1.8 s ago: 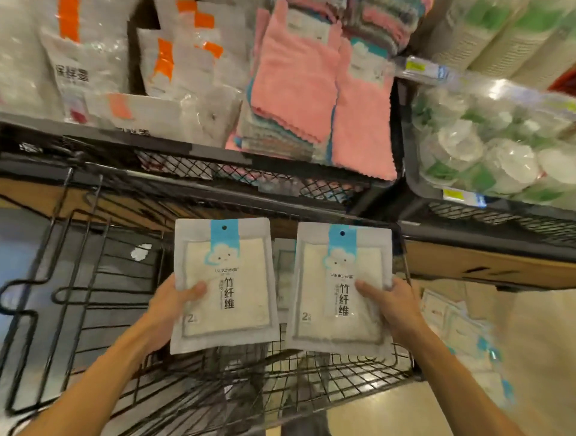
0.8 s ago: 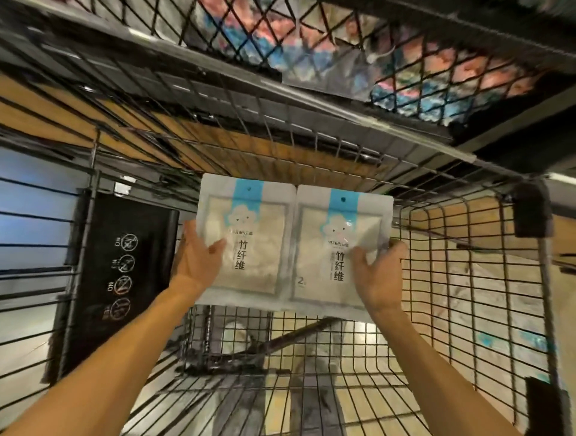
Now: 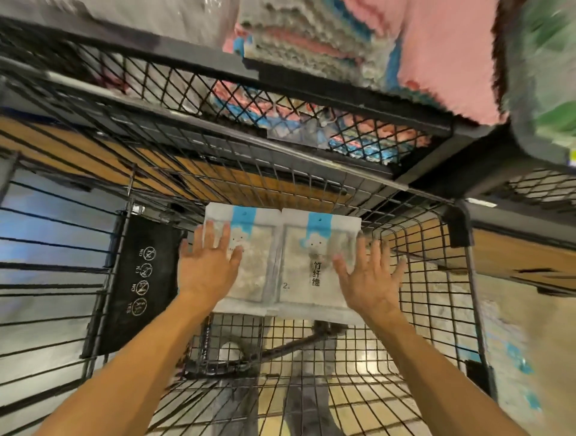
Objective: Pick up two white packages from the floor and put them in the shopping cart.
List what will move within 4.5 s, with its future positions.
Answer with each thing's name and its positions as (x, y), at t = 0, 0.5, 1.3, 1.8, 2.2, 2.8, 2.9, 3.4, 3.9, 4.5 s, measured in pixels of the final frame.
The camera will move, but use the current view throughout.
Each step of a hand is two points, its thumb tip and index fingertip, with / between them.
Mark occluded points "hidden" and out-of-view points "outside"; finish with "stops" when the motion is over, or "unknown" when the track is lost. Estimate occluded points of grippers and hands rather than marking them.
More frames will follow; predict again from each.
left hand: (237, 245)/(224, 219) (273, 158)/(228, 116) unknown
right hand: (339, 254)/(363, 230) (447, 192)/(472, 139) unknown

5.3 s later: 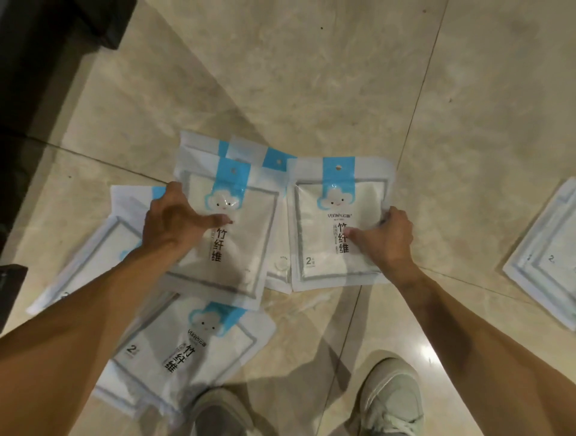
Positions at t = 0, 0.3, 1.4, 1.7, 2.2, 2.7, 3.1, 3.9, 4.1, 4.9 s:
white package with blue tab: (223, 229) (236, 229) hidden hidden hidden hidden hidden hidden hidden hidden
white package with blue tab: (339, 223) (358, 222) hidden hidden hidden hidden hidden hidden hidden hidden
left hand: (233, 217)/(191, 199) (218, 215)/(208, 203) unknown
right hand: (343, 227)/(371, 217) (374, 221)/(377, 210) unknown

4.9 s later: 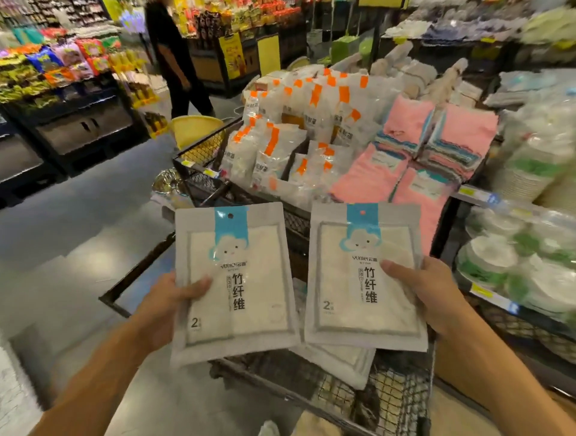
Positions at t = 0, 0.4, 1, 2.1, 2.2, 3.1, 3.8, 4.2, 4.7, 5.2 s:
white package with blue tab: (234, 282) (262, 265) (293, 292) (301, 307) (300, 308) (300, 308) hidden hidden hidden hidden
white package with blue tab: (365, 276) (347, 268) (340, 311) (337, 319) (348, 321) (348, 321) (348, 321) hidden hidden hidden
left hand: (212, 279)/(219, 270) (251, 266)/(258, 262) (286, 294)/(287, 292) (291, 304)/(286, 290) (295, 302)/(293, 288) (341, 205)/(336, 185) outside outside unknown
right hand: (383, 264)/(383, 259) (379, 284)/(382, 281) (358, 327)/(361, 326) (351, 327)/(376, 322) (349, 325)/(371, 312) (394, 228)/(423, 208) outside unknown

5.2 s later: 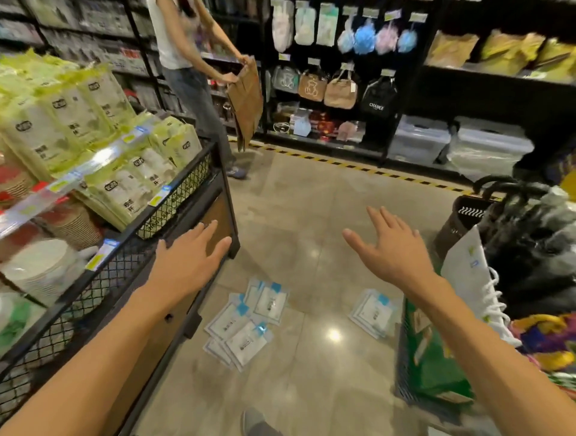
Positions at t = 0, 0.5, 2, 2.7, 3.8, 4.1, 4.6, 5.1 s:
white package with blue tab: (360, 316) (360, 316) (360, 316) (359, 314) (352, 258) (339, 215) (290, 150) (270, 152)
white package with blue tab: (375, 311) (375, 311) (375, 311) (378, 311) (394, 266) (394, 216) (358, 133) (342, 115)
left hand: (229, 237)/(216, 218) (269, 193)/(260, 179) (355, 290)/(354, 284) (363, 304)/(361, 303) (352, 251)/(354, 246) (339, 204)/(338, 201) (291, 133)/(288, 128) (276, 132)/(265, 126)
right hand: (347, 228)/(369, 203) (375, 199)/(401, 187) (384, 309)/(400, 307) (376, 314)/(393, 319) (405, 265)/(404, 266) (405, 212)/(404, 215) (370, 117)/(367, 124) (352, 91)/(349, 97)

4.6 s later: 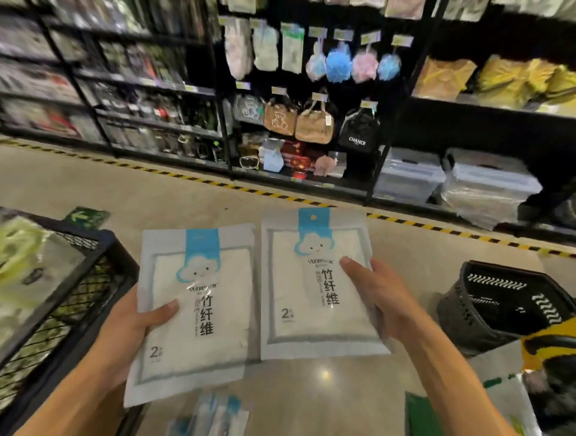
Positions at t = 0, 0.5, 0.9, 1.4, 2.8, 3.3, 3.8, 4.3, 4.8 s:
white package with blue tab: (196, 311) outside hidden hidden hidden hidden hidden hidden hidden
white package with blue tab: (320, 283) (282, 283) (218, 430) hidden hidden hidden hidden hidden hidden
left hand: (179, 307)/(181, 282) outside/(17, 432) unknown
right hand: (342, 259)/(338, 263) (295, 244)/(292, 247) (217, 355)/(216, 352) unknown

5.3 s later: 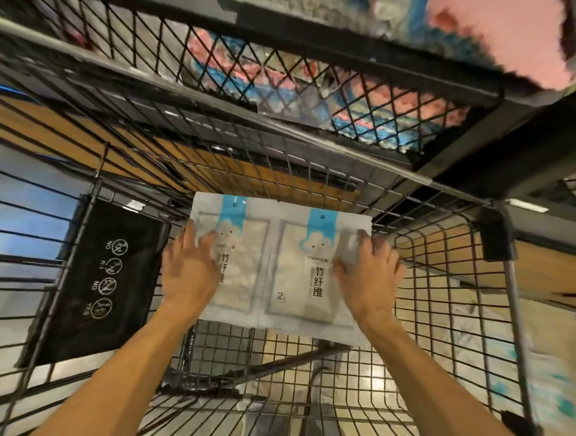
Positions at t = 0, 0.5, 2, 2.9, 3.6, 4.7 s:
white package with blue tab: (229, 259) (231, 291) hidden hidden hidden hidden
white package with blue tab: (317, 272) (375, 288) (375, 288) hidden hidden hidden
left hand: (217, 253)/(209, 230) (246, 173)/(209, 141) unknown
right hand: (333, 259)/(360, 234) (468, 189)/(483, 156) unknown

